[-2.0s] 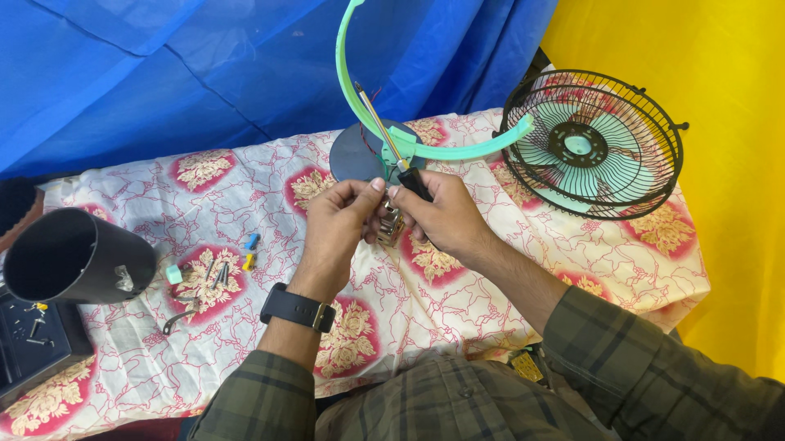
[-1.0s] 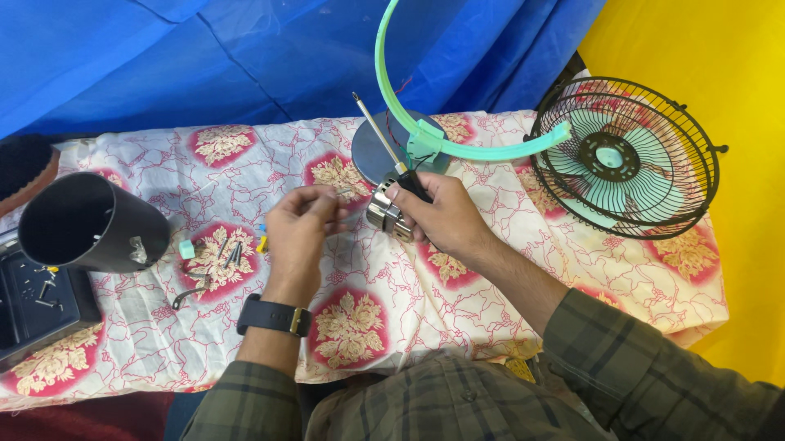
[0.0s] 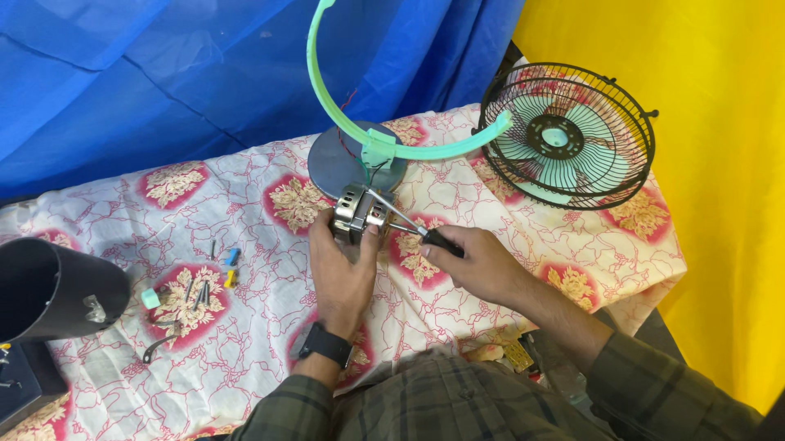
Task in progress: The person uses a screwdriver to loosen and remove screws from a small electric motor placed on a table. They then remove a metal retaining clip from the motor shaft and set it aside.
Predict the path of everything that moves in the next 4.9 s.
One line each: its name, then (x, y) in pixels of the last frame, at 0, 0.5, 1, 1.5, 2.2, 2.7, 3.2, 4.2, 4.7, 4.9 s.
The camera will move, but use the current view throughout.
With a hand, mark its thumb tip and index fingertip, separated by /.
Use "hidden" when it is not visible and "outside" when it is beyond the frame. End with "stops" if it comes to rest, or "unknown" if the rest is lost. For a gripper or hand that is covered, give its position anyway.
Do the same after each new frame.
black-handled screwdriver: (418, 229) (429, 246) (410, 244) (388, 237) (391, 225) (394, 226) (397, 213) (394, 213) (395, 200) (392, 202)
small metal electric motor: (361, 214) (370, 210) (321, 209) (328, 213) (326, 209) (329, 211) (329, 209) (324, 204) stops
left hand: (374, 230)/(333, 209) (389, 235)/(336, 199) (336, 225)/(297, 188) (340, 228)/(310, 185) (343, 227)/(315, 185) (347, 227)/(318, 184) (346, 224)/(318, 183) (347, 223)/(314, 174) stops
right hand: (426, 253)/(435, 262) (444, 272)/(453, 251) (428, 264)/(427, 250) (406, 256)/(404, 248) (408, 246)/(417, 236) (411, 236)/(415, 257) (411, 234)/(420, 217) (424, 232)/(422, 204) (452, 211)/(454, 199) (450, 194)/(441, 207)

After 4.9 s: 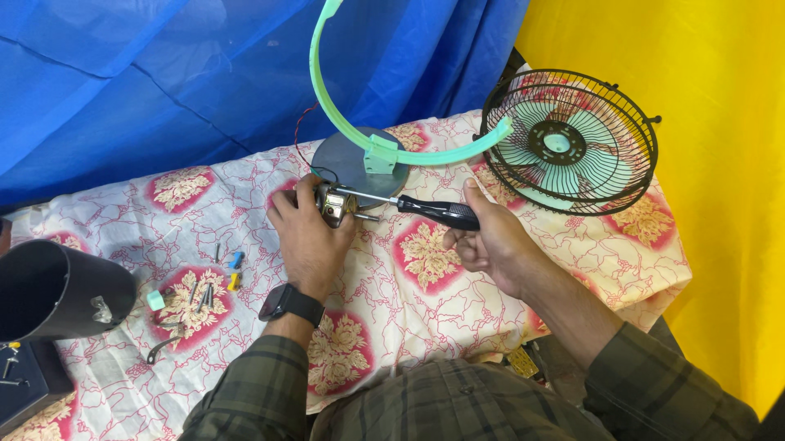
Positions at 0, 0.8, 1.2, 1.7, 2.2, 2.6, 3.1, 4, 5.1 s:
right hand: (453, 194)/(444, 208) (450, 199)/(445, 204) (452, 200)/(447, 206) (459, 213)/(457, 197) (468, 210)/(466, 185) (468, 212)/(467, 193) (455, 188)/(444, 208) (475, 164)/(460, 187) (450, 202)/(446, 203)

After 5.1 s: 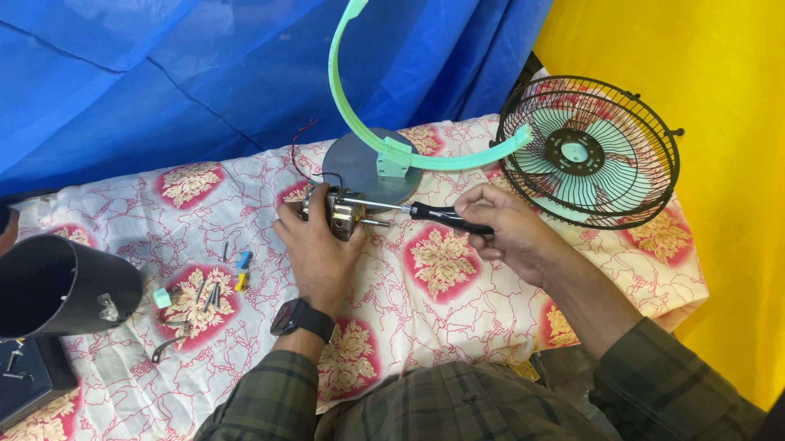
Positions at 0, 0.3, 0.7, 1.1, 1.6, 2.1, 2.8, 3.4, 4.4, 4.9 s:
black-handled screwdriver: (408, 209) (411, 215) (410, 212) (409, 210) (411, 209) (409, 217) (403, 236) (419, 233) (334, 202) (328, 197)
small metal electric motor: (336, 211) (338, 211) (338, 211) (337, 211) (337, 212) (335, 215) (335, 221) (332, 222) (326, 232) (323, 231)
left hand: (361, 229)/(322, 185) (363, 230)/(327, 187) (363, 229)/(326, 187) (364, 228)/(326, 187) (362, 229)/(324, 187) (360, 232)/(322, 188) (358, 238)/(320, 195) (347, 237)/(306, 196) (349, 248)/(312, 210) (308, 226)/(313, 213)
right hand: (459, 207)/(455, 208) (467, 195)/(453, 224) (462, 213)/(460, 200) (464, 207)/(459, 216) (477, 225)/(474, 206) (464, 202)/(453, 223) (448, 234)/(433, 239) (449, 239)/(446, 258) (339, 229)/(350, 218) (334, 223)/(343, 216)

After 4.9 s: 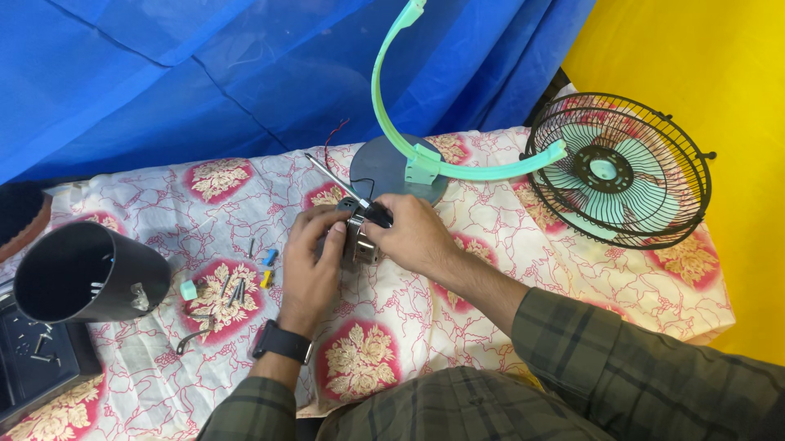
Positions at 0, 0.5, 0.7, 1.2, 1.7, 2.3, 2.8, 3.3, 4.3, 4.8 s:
left hand: (341, 229)/(345, 216) (344, 210)/(341, 209) (344, 206)/(341, 207) (346, 206)/(343, 206) (343, 217)/(341, 213) (338, 222)/(338, 211) (345, 217)/(338, 216) (344, 220)/(339, 219) (350, 216)/(345, 214) (355, 225)/(346, 218)

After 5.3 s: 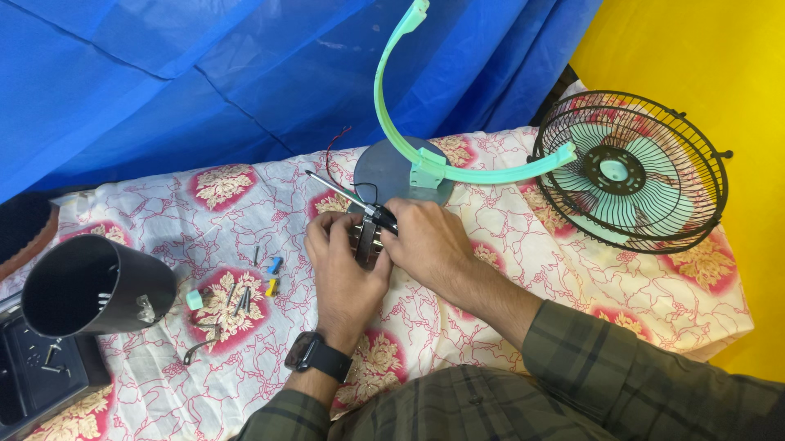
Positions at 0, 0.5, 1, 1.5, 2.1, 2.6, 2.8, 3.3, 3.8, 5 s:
black-handled screwdriver: (365, 208) (368, 206) (358, 214) (363, 204) (428, 253) (445, 275) (446, 275) (444, 273) (447, 254) (445, 244)
small metal electric motor: (367, 235) (367, 235) (368, 238) (368, 237) (375, 238) (383, 241) (383, 241) (381, 240) (379, 239) (371, 236)
right hand: (385, 232)/(391, 222) (384, 229)/(394, 222) (381, 238)/(395, 228) (384, 228)/(390, 222) (441, 284)/(441, 258) (458, 298)/(451, 279) (460, 298)/(450, 283) (458, 293)/(458, 273) (522, 238)/(504, 251) (516, 267)/(513, 256)

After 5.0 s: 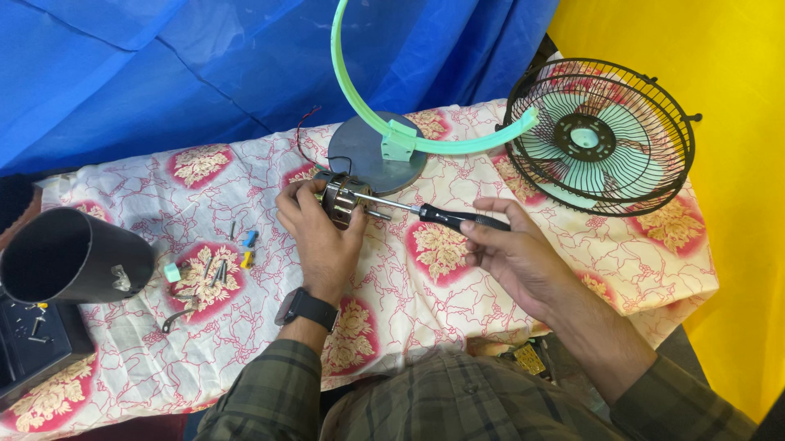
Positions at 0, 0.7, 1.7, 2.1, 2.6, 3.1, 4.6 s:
black-handled screwdriver: (416, 211) (416, 212) (414, 220) (415, 219) (415, 226) (419, 211) (407, 227)
small metal electric motor: (342, 201) (342, 201) (344, 202) (344, 202) (345, 203) (347, 207) (348, 219)
left hand: (359, 211)/(321, 185) (360, 214)/(319, 189) (361, 214)/(320, 191) (362, 215)/(321, 192) (364, 217)/(322, 193) (363, 218)/(323, 195) (336, 229)/(329, 226)
right hand: (483, 231)/(482, 221) (482, 247)/(480, 226) (463, 226)/(462, 225) (451, 251)/(451, 217) (439, 252)/(447, 242) (439, 239)/(446, 226) (413, 250)/(416, 251)

